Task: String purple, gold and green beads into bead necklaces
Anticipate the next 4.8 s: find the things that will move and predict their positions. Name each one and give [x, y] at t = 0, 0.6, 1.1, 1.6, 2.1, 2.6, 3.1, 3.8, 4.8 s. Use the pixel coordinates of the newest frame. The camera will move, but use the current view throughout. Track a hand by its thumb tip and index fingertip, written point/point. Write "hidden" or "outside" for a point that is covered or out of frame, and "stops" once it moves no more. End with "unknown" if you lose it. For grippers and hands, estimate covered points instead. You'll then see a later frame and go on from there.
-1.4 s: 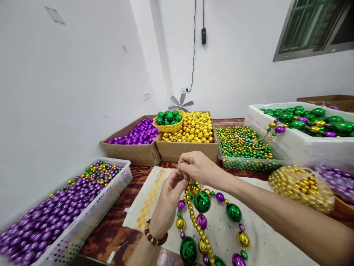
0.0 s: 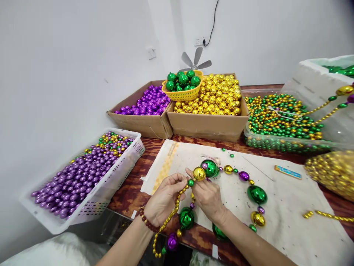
purple, gold and green bead necklace: [210, 203] [208, 204] [203, 193] [203, 198] [203, 199] [205, 198] [202, 194] [201, 192] [201, 191]
left hand: [189, 181]/[187, 184] [190, 172]/[189, 176] [187, 170]/[188, 173] [190, 169]/[189, 167] [191, 169]/[188, 171] [191, 172]/[188, 172] [188, 165]/[185, 166] [186, 164]/[182, 166] [185, 166]/[183, 167]
right hand: [193, 186]/[186, 183] [198, 171]/[195, 178] [196, 164]/[194, 170] [198, 163]/[195, 168] [192, 172]/[191, 174] [193, 173]/[191, 175] [189, 172]/[186, 171] [187, 175]/[184, 170] [188, 169]/[188, 169]

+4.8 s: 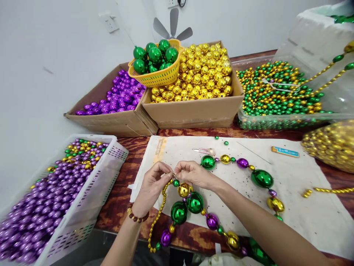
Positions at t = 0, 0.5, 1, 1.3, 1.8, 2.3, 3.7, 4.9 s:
left hand: [173, 174]/[170, 175] [172, 172]/[172, 173] [170, 171]/[170, 171] [170, 172]/[170, 172] [164, 169]/[163, 170] [169, 173]/[167, 177] [175, 177]/[170, 177] [167, 171]/[165, 173]
right hand: [177, 177]/[177, 176] [174, 173]/[174, 173] [176, 171]/[175, 173] [175, 174]/[174, 175] [188, 157]/[188, 159] [181, 173]/[181, 174] [181, 177]/[180, 180] [189, 161]/[189, 163]

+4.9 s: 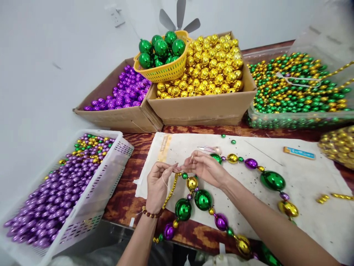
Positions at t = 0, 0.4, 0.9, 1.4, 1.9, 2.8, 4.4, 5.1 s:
purple, gold and green bead necklace: [203, 199] [207, 208] [203, 197] [205, 196] [207, 194] [207, 194] [203, 192] [207, 191]
pink thread snips: [211, 149] [211, 149] [209, 147] [208, 146] [193, 160] [189, 162] [266, 134] [272, 142]
left hand: [172, 168]/[170, 170] [180, 169]/[177, 171] [183, 160]/[179, 163] [180, 152]/[176, 154] stops
right hand: [195, 159]/[194, 161] [188, 166]/[189, 167] [192, 145]/[190, 147] [206, 146]/[207, 145] [196, 163]/[196, 160] [188, 166]/[187, 169] [271, 137]/[268, 134] [302, 155]/[294, 149]

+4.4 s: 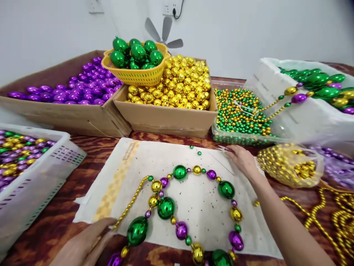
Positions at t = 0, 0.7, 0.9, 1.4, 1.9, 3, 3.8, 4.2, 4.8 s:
pink thread snips: [226, 149] [230, 157] stops
blue and yellow lighter: hidden [246, 163] [244, 165] [167, 174] [160, 175] [154, 173] [146, 169] [147, 168] [151, 164]
right hand: [229, 153]/[227, 149] [249, 168]/[244, 164] [247, 167]/[243, 164] [169, 177]/[167, 178] [164, 179]/[164, 182] [158, 176]/[155, 179] [147, 164]/[156, 173] [149, 163]/[157, 171] [155, 160]/[161, 169]

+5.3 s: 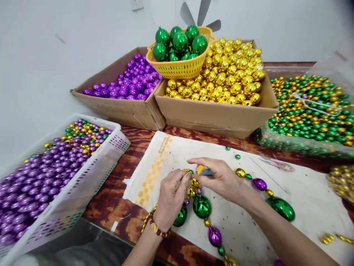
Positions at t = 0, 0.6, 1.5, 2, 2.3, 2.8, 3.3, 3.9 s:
blue and yellow lighter: [204, 171] [197, 238] outside outside outside outside outside [299, 176]
left hand: [190, 177]/[192, 185] [180, 197]/[177, 209] [100, 231]/[110, 244] [68, 230]/[62, 261] [81, 227]/[74, 258] [120, 229]/[111, 263] [136, 235]/[163, 220] [156, 224]/[159, 208]
right hand: [197, 176]/[189, 167] [192, 222]/[186, 226] outside outside outside [136, 265]/[144, 261] [213, 256]/[211, 247] [300, 179]/[299, 177]

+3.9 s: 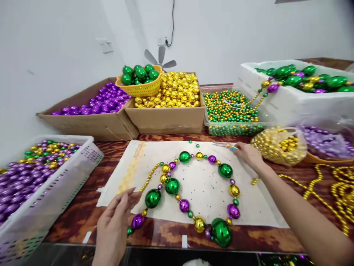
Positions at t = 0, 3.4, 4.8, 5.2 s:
blue and yellow lighter: [234, 148] [241, 152] stops
left hand: [130, 196]/[134, 189] outside [135, 153]/[136, 153] [136, 151]/[135, 148]

